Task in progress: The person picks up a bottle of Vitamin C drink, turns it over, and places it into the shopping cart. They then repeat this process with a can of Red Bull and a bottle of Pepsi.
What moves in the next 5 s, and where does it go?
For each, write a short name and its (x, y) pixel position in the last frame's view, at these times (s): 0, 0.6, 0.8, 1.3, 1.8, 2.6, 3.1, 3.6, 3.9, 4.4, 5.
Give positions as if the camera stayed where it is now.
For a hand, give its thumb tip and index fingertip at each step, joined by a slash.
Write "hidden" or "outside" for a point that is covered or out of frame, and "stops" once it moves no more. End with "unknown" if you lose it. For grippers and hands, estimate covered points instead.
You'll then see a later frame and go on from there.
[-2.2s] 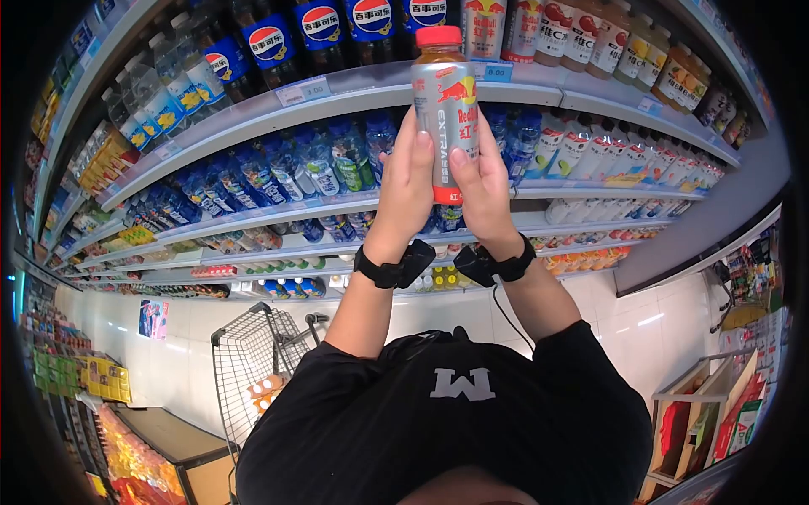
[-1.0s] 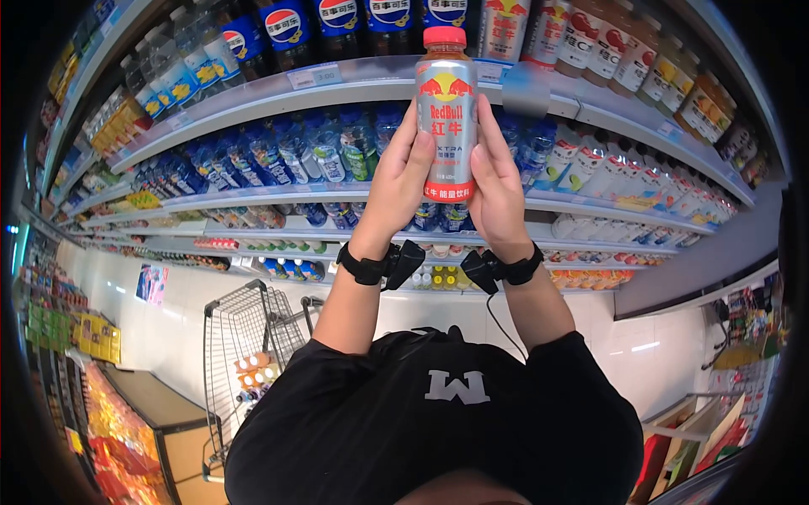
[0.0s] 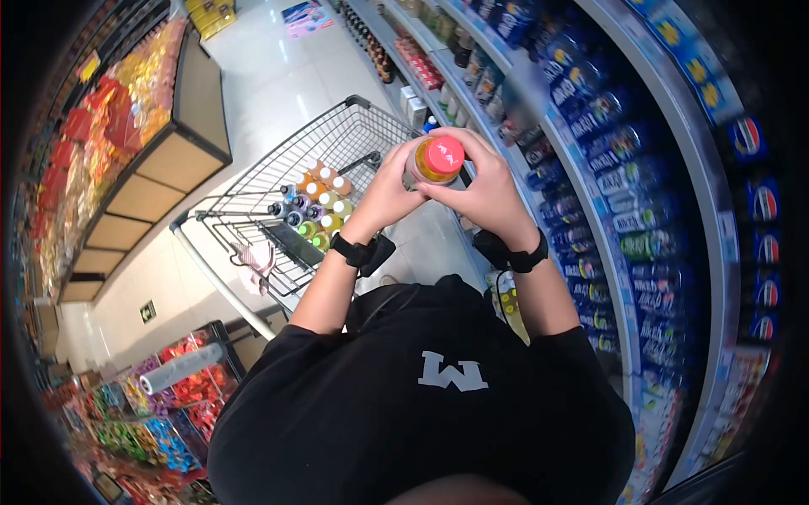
silver Red Bull bottle with red cap: (432, 164) (354, 163) (353, 178) (352, 191) stops
silver Red Bull bottle with red cap: (748, 367) (748, 367) (748, 367) (748, 367) (748, 367) (748, 367) (748, 367) (748, 367) (748, 367) (754, 368) (713, 379)
left hand: (432, 192)/(424, 135) (361, 176)/(359, 176) (357, 187)/(360, 184) (364, 198)/(358, 194) (360, 199)/(354, 194) (330, 233)/(335, 233) (444, 227)/(447, 225) (659, 344)/(663, 338) (739, 373)/(753, 359) (744, 371)/(758, 354) (711, 385)/(723, 360)
right hand: (428, 186)/(440, 135) (350, 164)/(342, 149) (354, 177)/(342, 168) (358, 192)/(343, 190) (355, 195)/(343, 189) (442, 213)/(442, 202) (558, 299)/(560, 288) (666, 392)/(671, 385) (734, 401)/(742, 399) (740, 370)/(755, 376) (708, 394)/(719, 375)

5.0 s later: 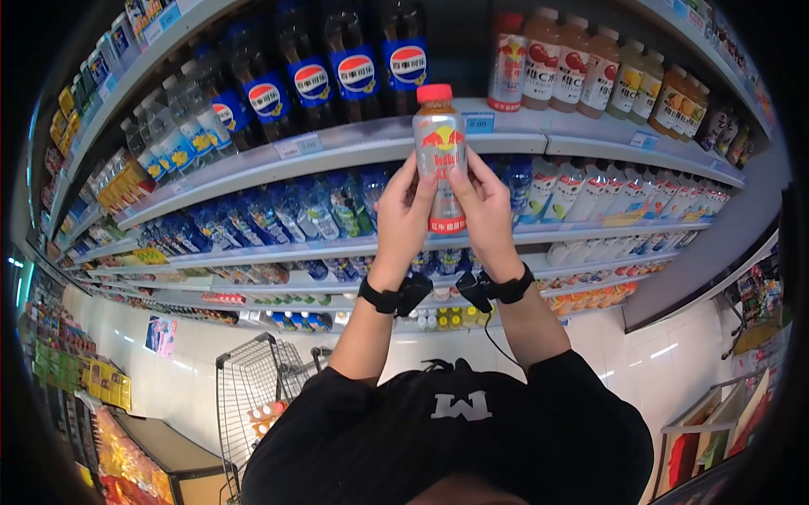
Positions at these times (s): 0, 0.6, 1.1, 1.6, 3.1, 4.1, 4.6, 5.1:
silver Red Bull bottle with red cap: (441, 162) (418, 183) (416, 183) (412, 179) (405, 184) (396, 191) (401, 189) (418, 186)
left hand: (433, 173)/(422, 144) (422, 209)/(406, 176) (417, 215)/(401, 181) (406, 210)/(400, 178) (386, 204)/(386, 174) (372, 203)/(385, 174) (379, 203)/(384, 175) (397, 205)/(390, 172)
right hand: (454, 171)/(456, 141) (434, 197)/(420, 172) (431, 194)/(420, 164) (419, 197)/(430, 157) (418, 200)/(429, 156) (400, 209)/(420, 156) (397, 208)/(423, 153) (441, 191)/(435, 163)

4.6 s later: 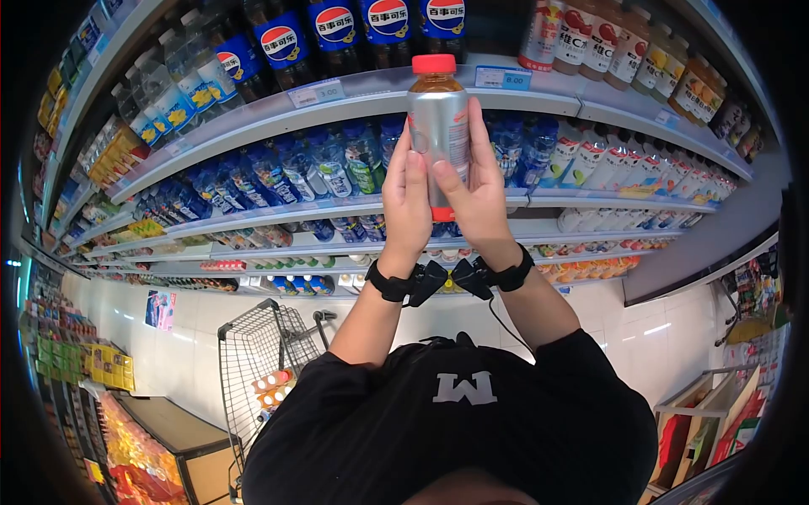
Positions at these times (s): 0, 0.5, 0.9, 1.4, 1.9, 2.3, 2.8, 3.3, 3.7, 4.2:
silver Red Bull bottle with red cap: (440, 139) (453, 138) (431, 148) (234, 265) (173, 394) (218, 391) (251, 386) (268, 382) (277, 385) (277, 384)
left hand: (418, 153)/(418, 124) (438, 156)/(426, 121) (421, 157)/(403, 120) (255, 261)/(244, 233) (215, 384)/(182, 374) (252, 388)/(233, 387) (293, 382)/(297, 380) (298, 374)/(299, 367) (303, 374)/(303, 369) (295, 380)/(298, 377)
right hand: (441, 159)/(467, 103) (486, 144)/(475, 115) (467, 148)/(445, 126) (279, 233)/(264, 216) (207, 384)/(183, 362) (245, 390)/(229, 386) (277, 377)/(266, 383) (287, 368)/(285, 376) (293, 372)/(293, 376) (275, 378)/(275, 379)

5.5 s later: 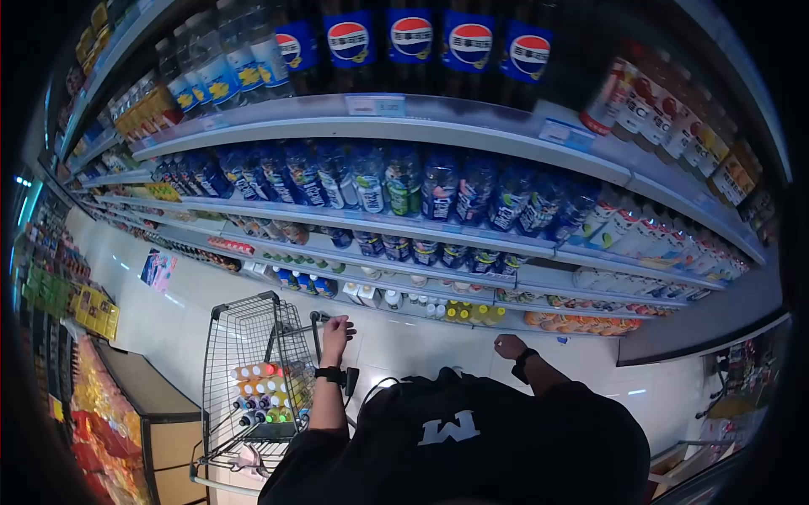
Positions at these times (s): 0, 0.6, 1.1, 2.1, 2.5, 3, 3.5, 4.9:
Pepsi bottle with blue cap: (527, 53) (527, 53) (530, 48) (570, 37) (516, 178) (480, 197) (497, 179) (501, 182)
left hand: (343, 322)/(347, 320) (403, 183)/(408, 174) (517, 72)/(502, 41) (563, 64)/(531, 4) (513, 193)/(492, 141) (464, 204)/(463, 172) (492, 219)/(478, 174) (477, 207)/(475, 180)
right hand: (494, 345)/(494, 342) (602, 215)/(597, 201) (553, 55)/(571, 41) (571, 65)/(608, 28) (529, 195)/(542, 152) (507, 215)/(494, 187) (538, 208)/(517, 172) (515, 220)/(530, 168)

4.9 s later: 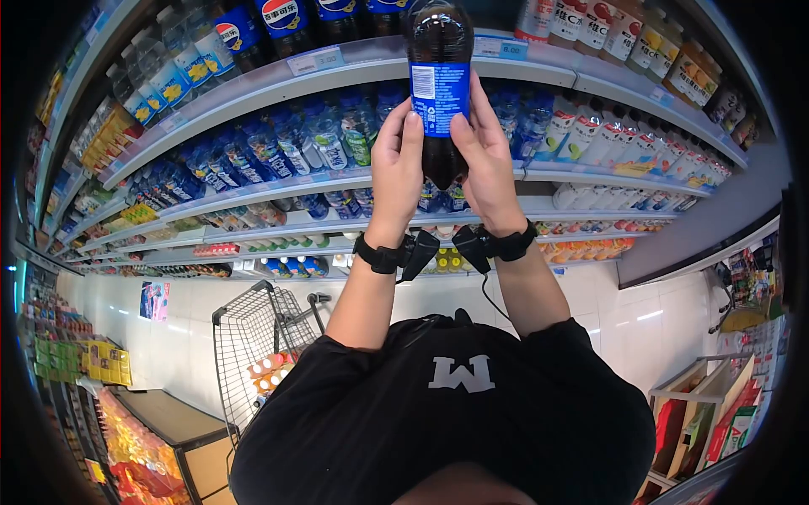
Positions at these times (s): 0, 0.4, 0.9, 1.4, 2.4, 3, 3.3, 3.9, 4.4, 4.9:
Pepsi bottle with blue cap: (441, 93) (441, 96) (446, 99) (438, 100) (443, 94) (448, 95) (435, 115) (449, 165) (403, 139) (281, 230)
left hand: (421, 117)/(417, 98) (430, 118)/(431, 103) (430, 116)/(424, 103) (416, 113)/(423, 102) (428, 119)/(418, 93) (441, 134)/(424, 96) (449, 157)/(429, 106) (447, 172)/(441, 124) (405, 167)/(375, 138) (325, 271)/(259, 238)
right hand: (457, 116)/(464, 74) (462, 115)/(456, 83) (477, 108)/(468, 78) (455, 118)/(462, 79) (452, 120)/(459, 79) (441, 128)/(470, 79) (433, 157)/(462, 96) (450, 165)/(443, 120) (398, 186)/(410, 123) (282, 264)/(271, 210)

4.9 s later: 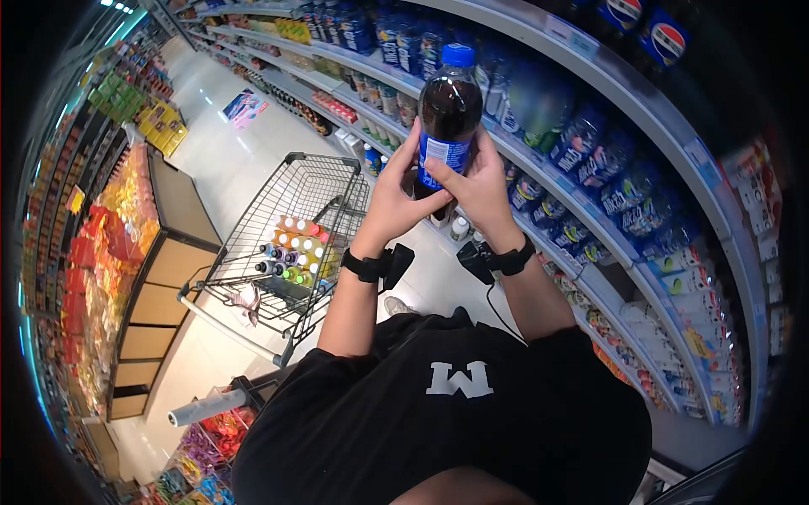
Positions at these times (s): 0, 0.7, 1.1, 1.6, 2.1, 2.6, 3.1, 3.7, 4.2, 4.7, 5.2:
Pepsi bottle with blue cap: (447, 133) (269, 171) (255, 196) (288, 196) (288, 205) stops
left hand: (452, 197)/(418, 123) (276, 199)/(248, 172) (263, 212)/(238, 198) (287, 204)/(273, 201) (291, 209)/(290, 205) (286, 210)/(288, 205) (278, 211)/(283, 202) (283, 212)/(291, 209) (257, 243)/(262, 238) (281, 228)/(288, 225) (409, 159)/(416, 159)
right hand: (431, 160)/(452, 111) (245, 199)/(242, 162) (237, 213)/(224, 186) (269, 196)/(262, 183) (282, 207)/(274, 199) (281, 212)/(273, 200) (282, 208)/(275, 198) (281, 211)/(272, 202) (301, 192)/(296, 185) (357, 191)/(356, 182) (516, 159)/(514, 149)

